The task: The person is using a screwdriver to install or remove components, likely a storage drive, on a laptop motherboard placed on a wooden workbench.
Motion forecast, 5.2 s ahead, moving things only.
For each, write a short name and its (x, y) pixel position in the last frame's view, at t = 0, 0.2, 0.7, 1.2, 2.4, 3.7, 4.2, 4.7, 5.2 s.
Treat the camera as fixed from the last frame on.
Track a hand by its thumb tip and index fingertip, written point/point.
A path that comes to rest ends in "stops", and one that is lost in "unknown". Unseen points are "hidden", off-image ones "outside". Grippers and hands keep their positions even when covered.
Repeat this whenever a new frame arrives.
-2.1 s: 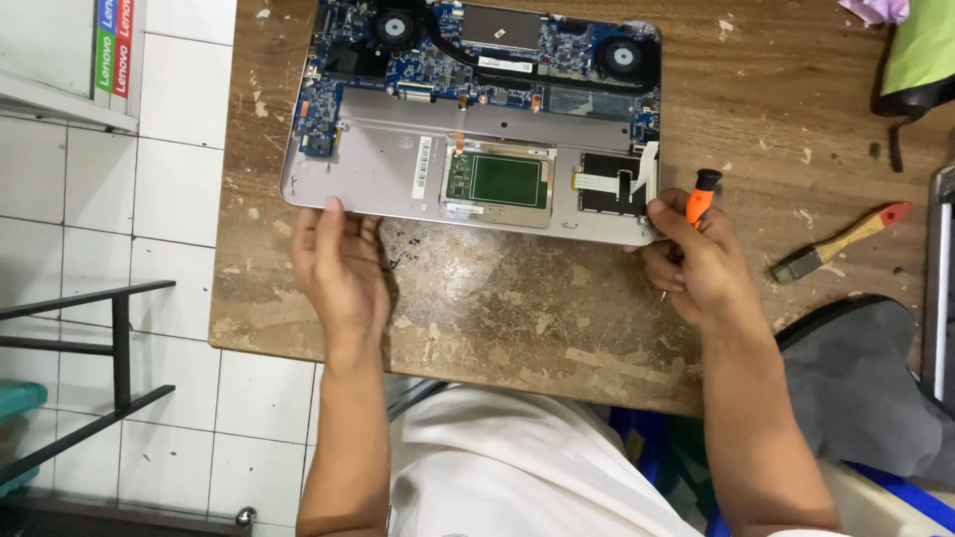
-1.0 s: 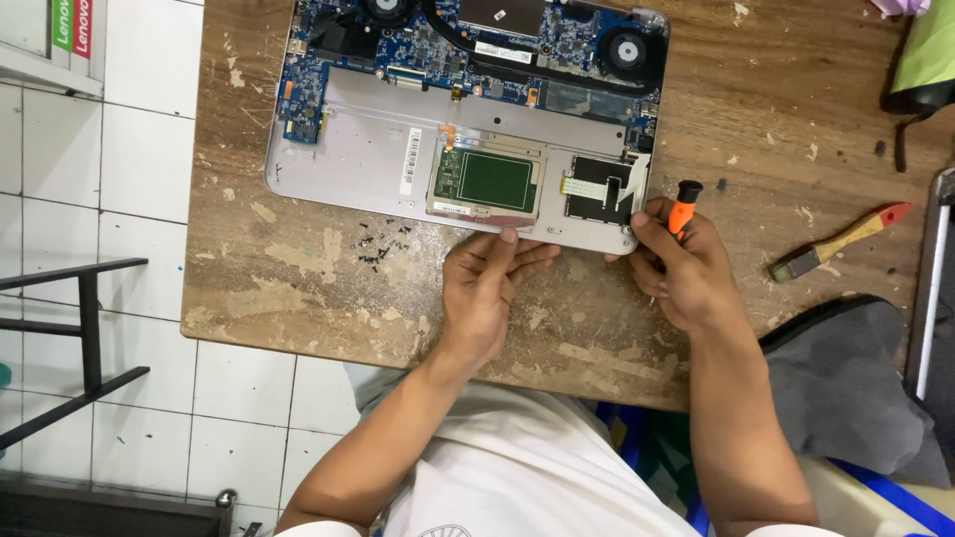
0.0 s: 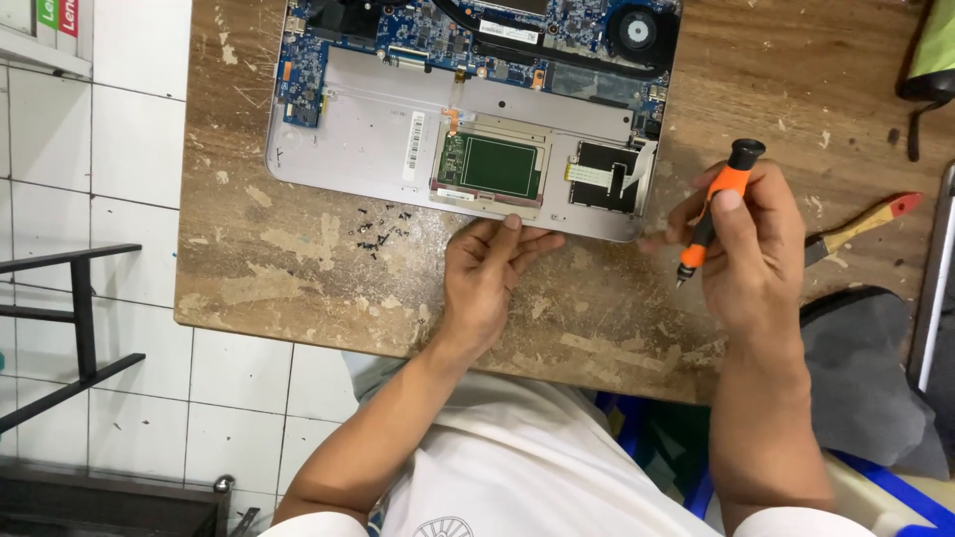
orange and black screwdriver: (716, 209) (659, 210) (606, 195) (587, 195) (560, 207) (562, 216) (560, 212) (563, 210) (553, 218)
left hand: (514, 226)/(525, 241) (516, 223)/(535, 234) (521, 220)/(539, 235) (525, 213)/(528, 257) (524, 222)/(556, 230) stops
right hand: (722, 195)/(705, 194) (666, 213)/(666, 191) (604, 209)/(648, 166) (585, 213)/(610, 164) (545, 229)/(555, 169) (569, 224)/(539, 208) (568, 221)/(532, 194) (534, 231)/(578, 227) (558, 225)/(545, 217)

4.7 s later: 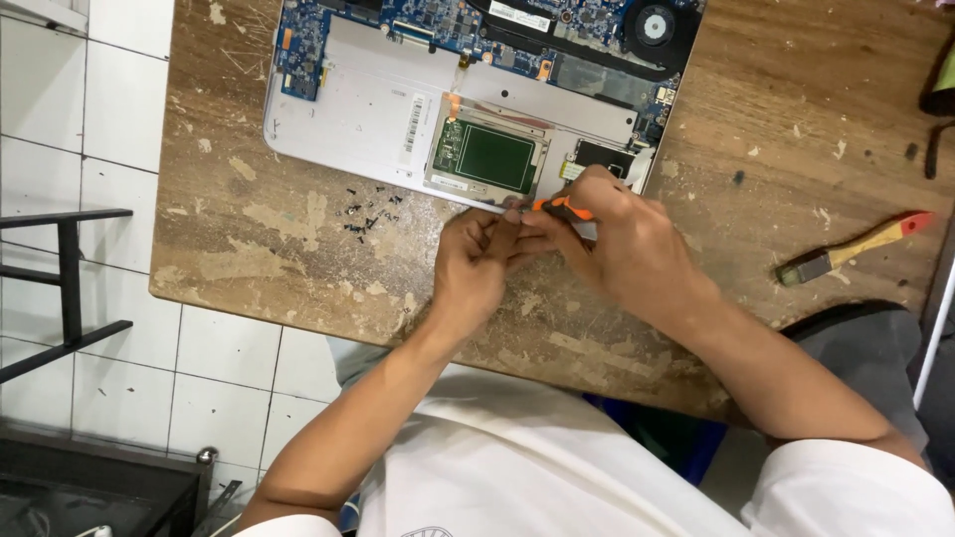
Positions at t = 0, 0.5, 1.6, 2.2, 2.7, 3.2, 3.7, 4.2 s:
orange and black screwdriver: (564, 206) (553, 214) (669, 157) (634, 154) (622, 121) (608, 113) (573, 161) (472, 195)
left hand: (520, 215)/(548, 219) (525, 213)/(554, 222) (526, 209)/(534, 236) (525, 212)/(531, 229) (540, 222)/(551, 240) (553, 279)/(547, 211) (369, 269)/(368, 258) (335, 242)/(322, 201)
right hand: (532, 227)/(578, 226) (558, 221)/(545, 212) (608, 175)/(694, 110) (582, 177)/(658, 97) (584, 136)/(658, 55) (587, 114)/(640, 54) (543, 171)/(562, 146) (453, 210)/(464, 179)

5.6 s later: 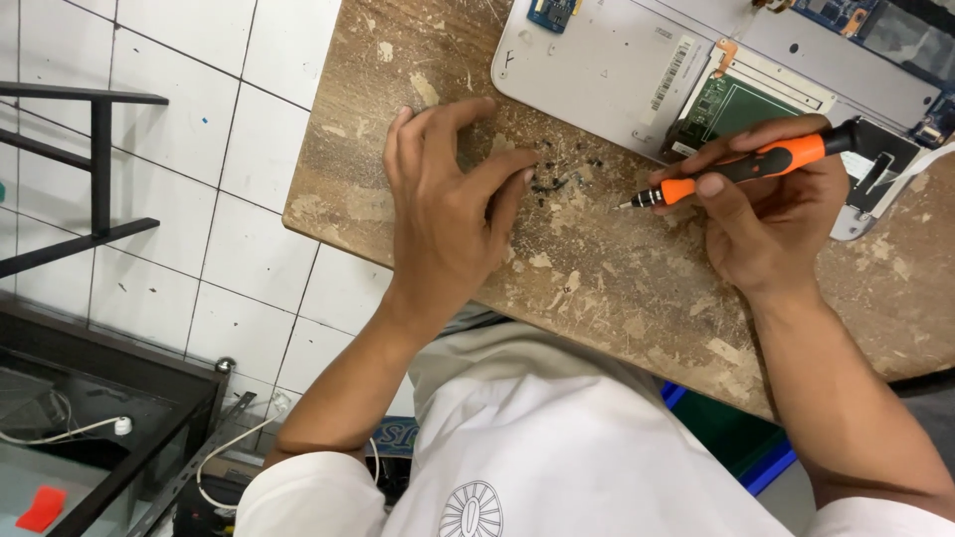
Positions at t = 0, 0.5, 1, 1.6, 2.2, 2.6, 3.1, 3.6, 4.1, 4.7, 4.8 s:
orange and black screwdriver: (740, 169) (740, 167) (739, 168) (741, 169) (738, 175) (719, 196) (741, 200) (762, 182) (751, 155) (752, 185) (754, 186)
tiny black screw: hidden hidden hidden hidden hidden hidden hidden (627, 220) (619, 204) stops
left hand: (535, 171)/(530, 154) (516, 162)/(523, 153) (456, 157)/(432, 127) (572, 199)/(549, 147) (568, 207)/(557, 185) (579, 202)/(576, 190) (593, 210)/(610, 160) (625, 228)/(655, 181) (615, 212)/(644, 151) (604, 199)/(637, 161) (613, 204)/(639, 169)
right hand: (706, 174)/(740, 147) (704, 175)/(738, 148) (705, 175)/(737, 147) (706, 176)/(734, 151) (697, 184)/(725, 158) (684, 212)/(710, 186) (714, 209)/(742, 186) (749, 197)/(794, 155) (748, 164)/(784, 129) (725, 189)/(781, 160) (723, 189)/(781, 161)

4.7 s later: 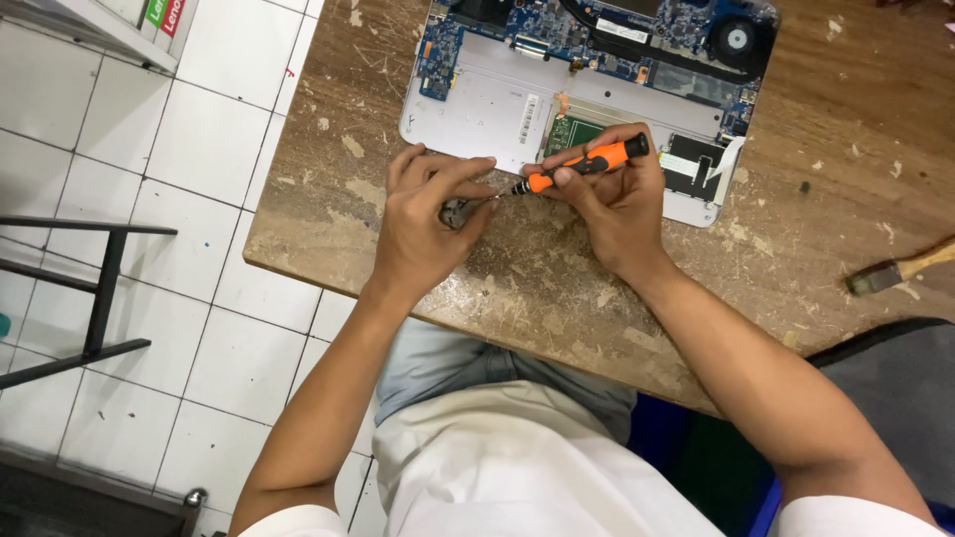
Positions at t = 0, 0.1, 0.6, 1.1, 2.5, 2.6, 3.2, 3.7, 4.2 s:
orange and black screwdriver: (577, 166) (579, 166) (592, 162) (586, 176) (760, 70) (753, 66) (739, 61) (714, 67) (705, 84)
tiny black screw: (494, 195) (496, 199) (503, 196) (501, 199) (670, 117) (670, 112) hidden hidden hidden
left hand: (491, 205)/(495, 162) (496, 205)/(497, 167) (497, 204)/(506, 154) (499, 204)/(490, 132) (633, 171)/(635, 123) (635, 171)/(634, 128) (641, 163)/(636, 127) (642, 157)/(642, 126) (645, 151)/(642, 128)
right hand: (560, 171)/(590, 145) (558, 171)/(589, 145) (576, 167)/(605, 143) (565, 178)/(598, 153) (733, 81)/(846, 16) (724, 77)/(835, 10) (707, 83)/(800, 14) (697, 96)/(754, 23) (681, 117)/(735, 42)

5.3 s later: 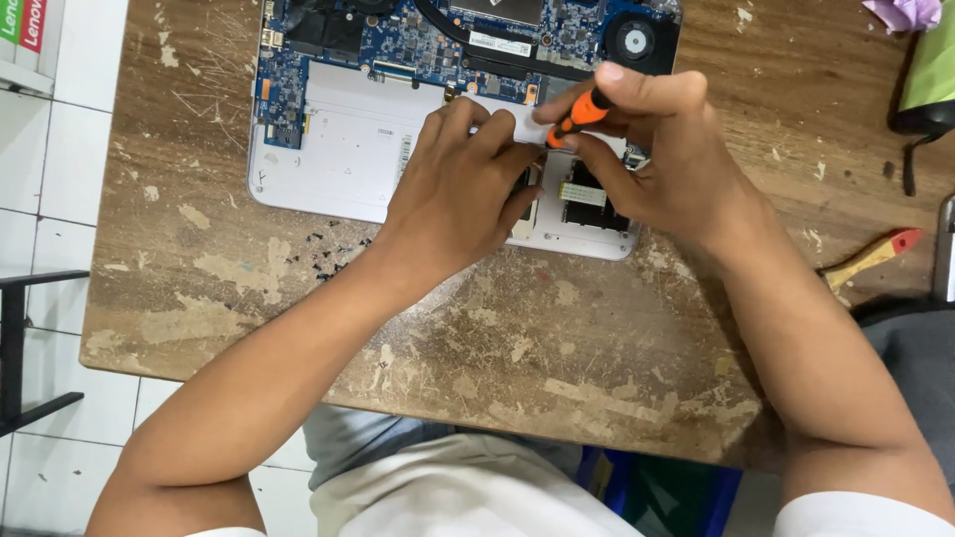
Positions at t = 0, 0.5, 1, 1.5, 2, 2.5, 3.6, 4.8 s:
orange and black screwdriver: (582, 113) (601, 108) (584, 106) (591, 112) (578, 110) (577, 117) (588, 106) (525, 191)
left hand: (539, 190)/(526, 162) (538, 190)/(535, 152) (536, 188)/(528, 157) (538, 183)/(527, 158) (538, 183)/(525, 165) (539, 180)/(526, 158) (538, 175)/(534, 156) (251, 295)/(252, 288)
right hand: (577, 136)/(575, 69) (558, 145)/(652, 81) (571, 135)/(617, 62) (543, 134)/(613, 136) (571, 138)/(606, 74) (545, 146)/(560, 128) (548, 139)/(617, 61) (493, 198)/(562, 142)

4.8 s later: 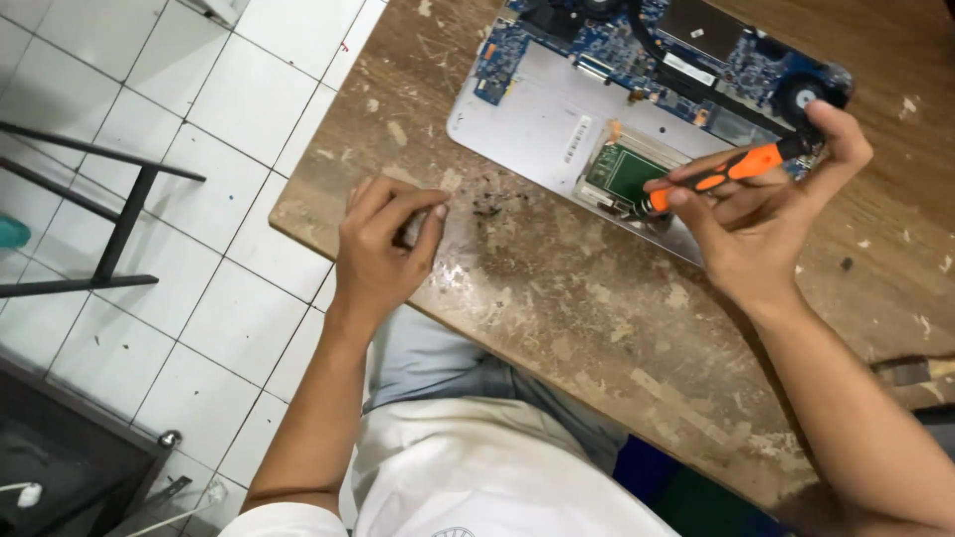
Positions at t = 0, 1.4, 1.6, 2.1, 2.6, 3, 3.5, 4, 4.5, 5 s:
orange and black screwdriver: (722, 173) (595, 181) (597, 181) (596, 183) (596, 188) (595, 190) (596, 190) (597, 186) (635, 196) (660, 232)
tiny black screw: hidden hidden hidden hidden hidden hidden hidden hidden (511, 220) (539, 246)
left hand: (439, 203)/(447, 196) (454, 207)/(462, 184) (445, 217)/(462, 186) (458, 236)/(484, 215) (451, 235)/(484, 202) (486, 230)/(490, 217) (480, 225)/(488, 216) (486, 219)/(490, 213) (502, 223)/(508, 223) (531, 251)/(538, 249)
right hand: (674, 180)/(794, 130) (570, 194)/(618, 124) (570, 192)/(620, 123) (574, 192)/(621, 123) (574, 195)/(622, 128) (571, 198)/(618, 130) (573, 199)/(621, 133) (576, 193)/(628, 131) (616, 196)/(678, 156) (638, 232)/(709, 194)

